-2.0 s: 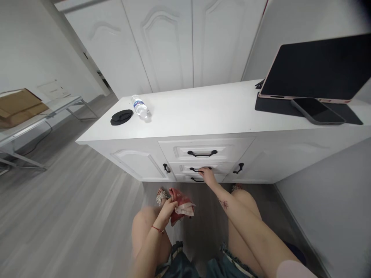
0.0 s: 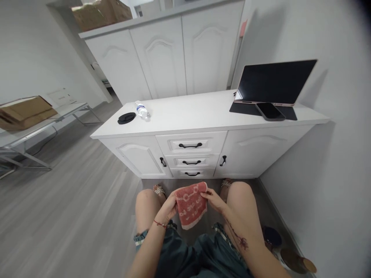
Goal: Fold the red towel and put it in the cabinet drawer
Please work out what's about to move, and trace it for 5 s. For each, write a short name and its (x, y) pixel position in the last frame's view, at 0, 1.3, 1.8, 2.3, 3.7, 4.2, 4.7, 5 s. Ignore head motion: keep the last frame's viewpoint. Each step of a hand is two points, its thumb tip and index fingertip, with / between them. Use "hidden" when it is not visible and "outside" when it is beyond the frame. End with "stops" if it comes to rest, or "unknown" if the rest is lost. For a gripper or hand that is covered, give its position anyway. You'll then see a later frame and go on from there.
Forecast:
red patterned towel: (191, 204) (187, 204) (193, 197) (170, 193) hidden (177, 161) (178, 144) (184, 144)
white drawer with black handle: (190, 144) (189, 144) (190, 148) (190, 161) (192, 179) stops
left hand: (185, 194)/(187, 191) (185, 204)/(184, 200) (188, 200)/(191, 196) (154, 193)/(158, 185) unknown
right hand: (204, 185)/(203, 182) (189, 150)/(189, 145) (188, 151)/(189, 153) (189, 168)/(189, 169) (190, 188)/(190, 188) stops

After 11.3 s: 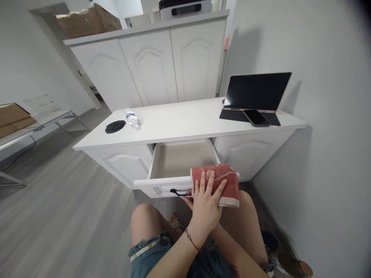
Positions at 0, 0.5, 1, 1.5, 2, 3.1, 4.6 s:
red patterned towel: (216, 184) (204, 178) (194, 172) (166, 175) (164, 184) (210, 185) (160, 193)

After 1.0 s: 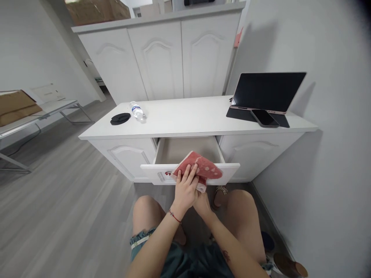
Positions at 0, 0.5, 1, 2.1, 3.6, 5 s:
red patterned towel: (198, 168) (169, 169) (167, 177) (213, 182) (162, 186) (182, 224)
white drawer with black handle: (190, 174) (189, 173) (189, 173) (189, 175) (188, 174) (187, 151)
left hand: (194, 185)/(199, 175) (168, 186)/(172, 174) (176, 191)/(174, 178) (212, 176)/(212, 176) (166, 186)/(162, 180) (183, 217)/(182, 218)
right hand: (188, 189)/(184, 180) (194, 191)/(192, 181) (198, 206)/(195, 197) (233, 170)/(228, 162) (225, 176)/(225, 166) (186, 156)/(186, 155)

